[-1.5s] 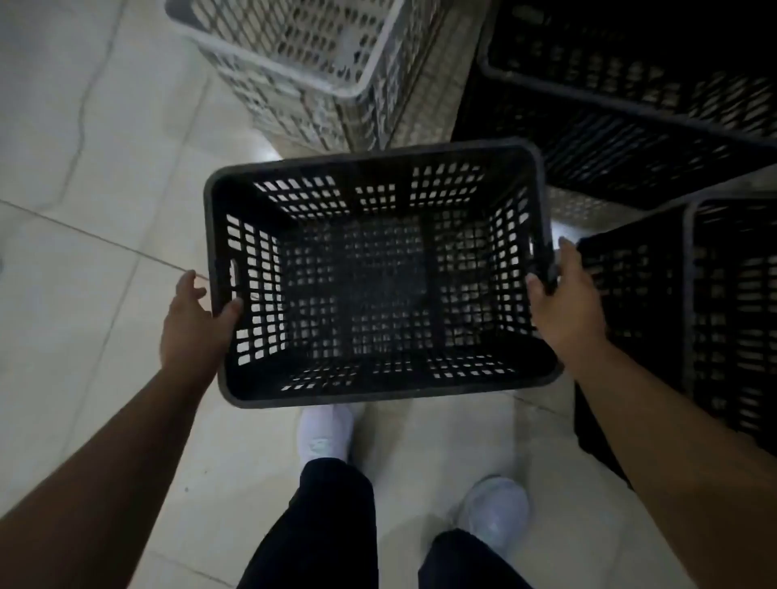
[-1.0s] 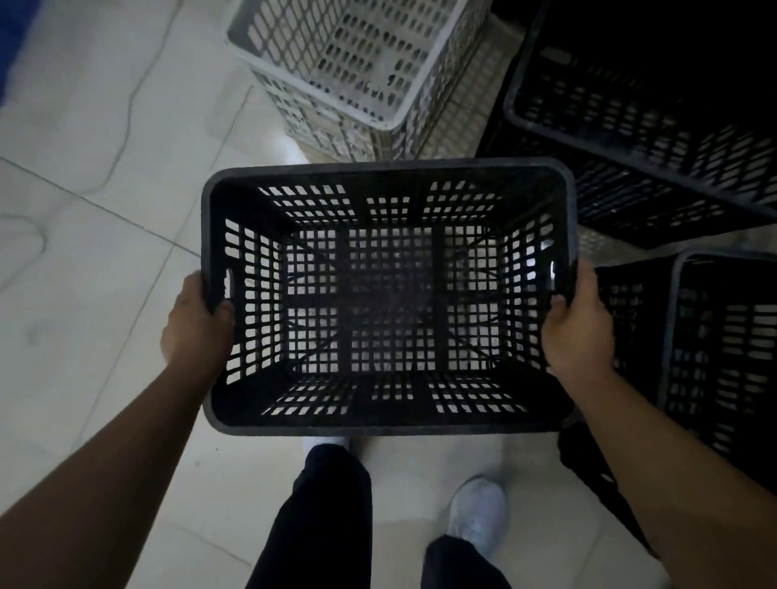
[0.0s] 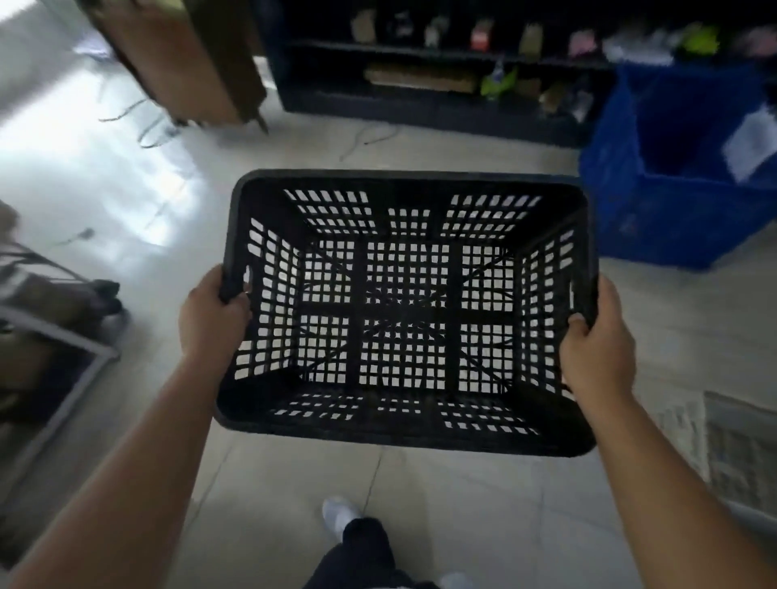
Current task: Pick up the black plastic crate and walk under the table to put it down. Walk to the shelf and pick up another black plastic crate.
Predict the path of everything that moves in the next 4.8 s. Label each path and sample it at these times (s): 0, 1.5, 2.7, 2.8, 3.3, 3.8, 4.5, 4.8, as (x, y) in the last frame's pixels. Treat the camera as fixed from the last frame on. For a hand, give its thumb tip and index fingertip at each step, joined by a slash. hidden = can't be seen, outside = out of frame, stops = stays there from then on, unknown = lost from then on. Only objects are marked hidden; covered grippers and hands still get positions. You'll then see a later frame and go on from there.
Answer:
black plastic crate: (407, 313) outside (91, 412) stops
left hand: (241, 298)/(243, 275) outside outside outside outside outside outside outside
right hand: (579, 318)/(594, 273) (25, 312)/(16, 301) (28, 353)/(20, 342) outside outside outside outside outside

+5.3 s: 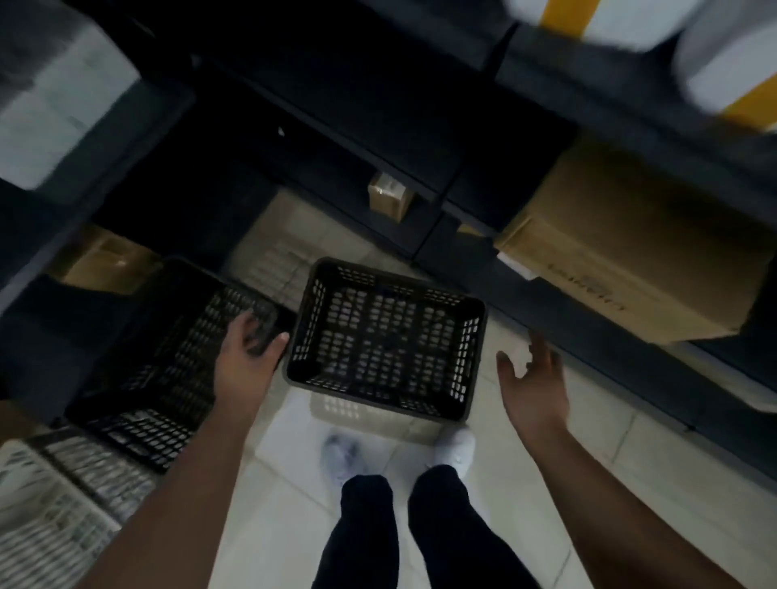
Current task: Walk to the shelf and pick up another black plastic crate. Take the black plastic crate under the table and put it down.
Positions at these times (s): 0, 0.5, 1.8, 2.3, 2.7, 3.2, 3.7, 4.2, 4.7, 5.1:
black plastic crate: (386, 339) (388, 344) outside outside outside outside outside outside outside outside
left hand: (286, 335)/(256, 313) (304, 333)/(293, 326) outside unknown
right hand: (501, 353)/(532, 329) (470, 360)/(476, 351) unknown

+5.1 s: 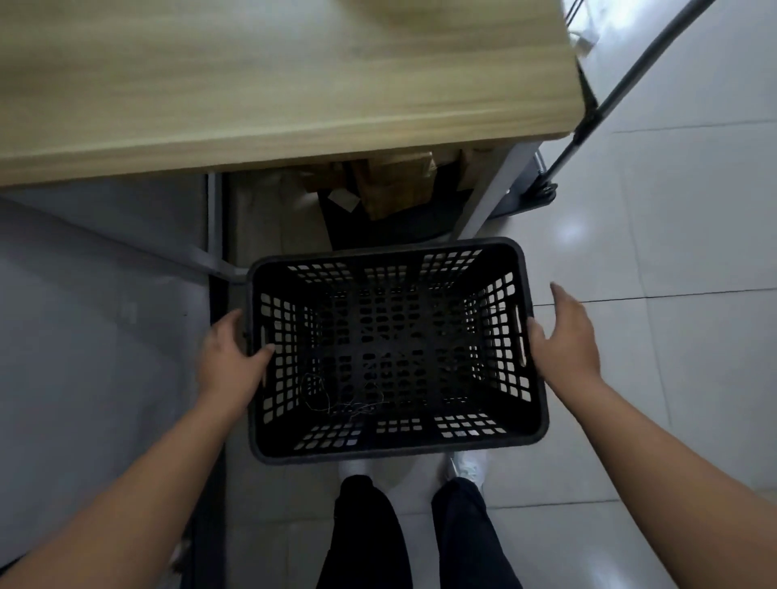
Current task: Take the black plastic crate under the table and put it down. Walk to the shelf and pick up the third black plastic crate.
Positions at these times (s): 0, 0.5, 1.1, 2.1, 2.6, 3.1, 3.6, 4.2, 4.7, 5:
left hand: (269, 348)/(237, 316) outside unknown
right hand: (531, 321)/(555, 288) outside unknown

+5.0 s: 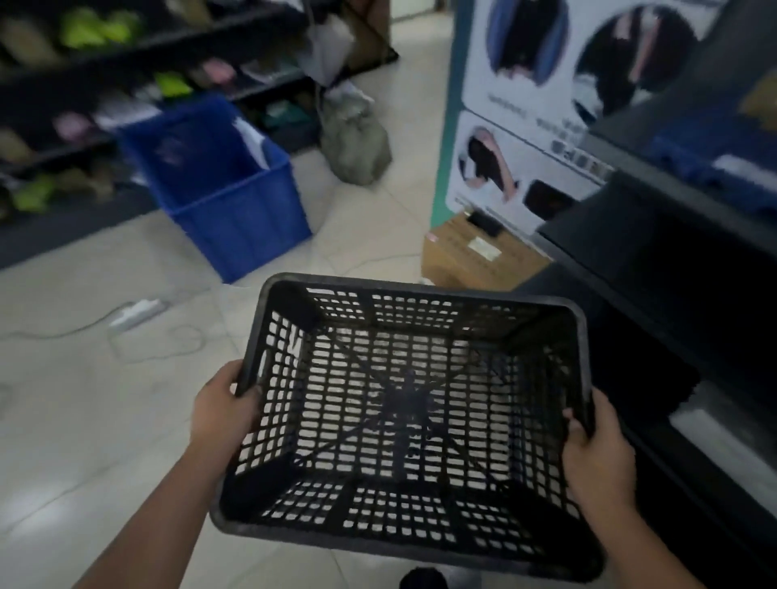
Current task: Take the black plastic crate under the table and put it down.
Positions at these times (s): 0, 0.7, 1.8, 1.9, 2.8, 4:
black plastic crate: (409, 419) outside hidden hidden hidden hidden
left hand: (258, 385)/(256, 366) outside unknown
right hand: (573, 422)/(586, 390) outside unknown

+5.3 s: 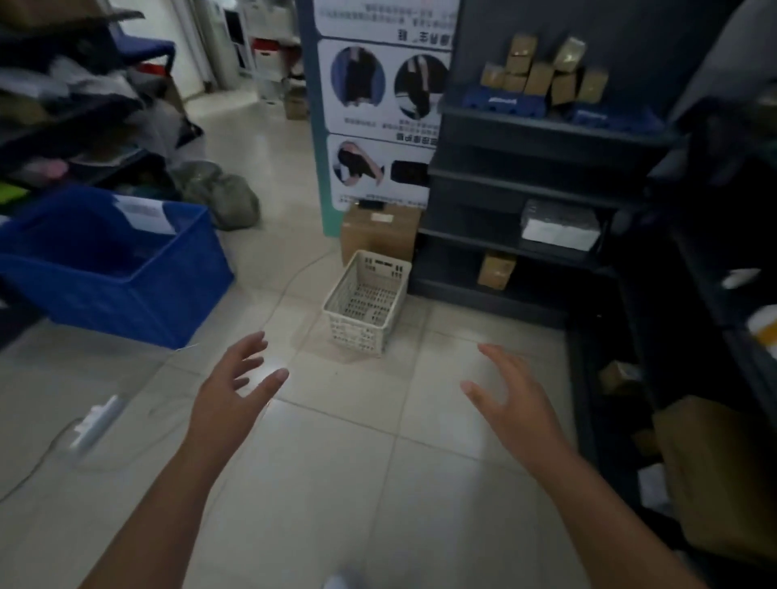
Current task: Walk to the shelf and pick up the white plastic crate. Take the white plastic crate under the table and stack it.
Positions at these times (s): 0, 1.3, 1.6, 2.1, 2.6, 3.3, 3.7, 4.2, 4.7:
white plastic crate: (367, 301) (367, 301) (367, 301) (376, 299) (381, 294) (376, 263) (416, 297) (510, 471) outside
left hand: (283, 369)/(266, 332) (366, 217)/(352, 220) (359, 243)/(346, 247) (352, 311)/(344, 321) (354, 315)/(353, 315) (403, 282)/(401, 278) (537, 343)/(527, 354) outside unknown
right hand: (463, 382)/(476, 344) (421, 175)/(418, 170) (393, 199)/(389, 195) (377, 255)/(376, 250) (378, 249)/(379, 249) (344, 190)/(345, 190) (361, 194)/(369, 187) (371, 329)/(374, 323) outside

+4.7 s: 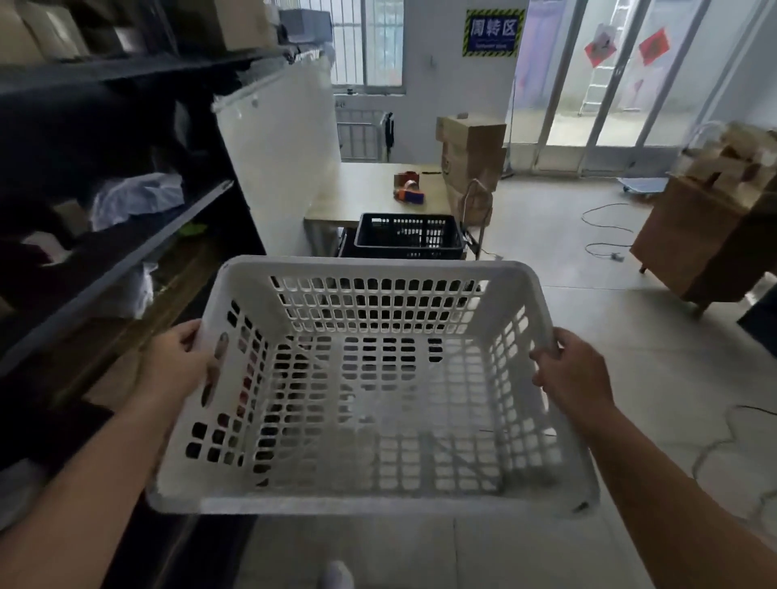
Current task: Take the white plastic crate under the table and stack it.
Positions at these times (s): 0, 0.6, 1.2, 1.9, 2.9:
white plastic crate: (376, 389) (388, 221) (406, 175) (410, 185) (410, 191)
left hand: (214, 359)/(210, 325) (299, 203)/(301, 180) (340, 159)/(339, 149) (352, 171)/(356, 166) (359, 170)/(350, 163)
right hand: (537, 350)/(532, 345) (486, 198)/(486, 200) (472, 148)/(472, 151) (464, 163)/(463, 165) (463, 170)/(472, 167)

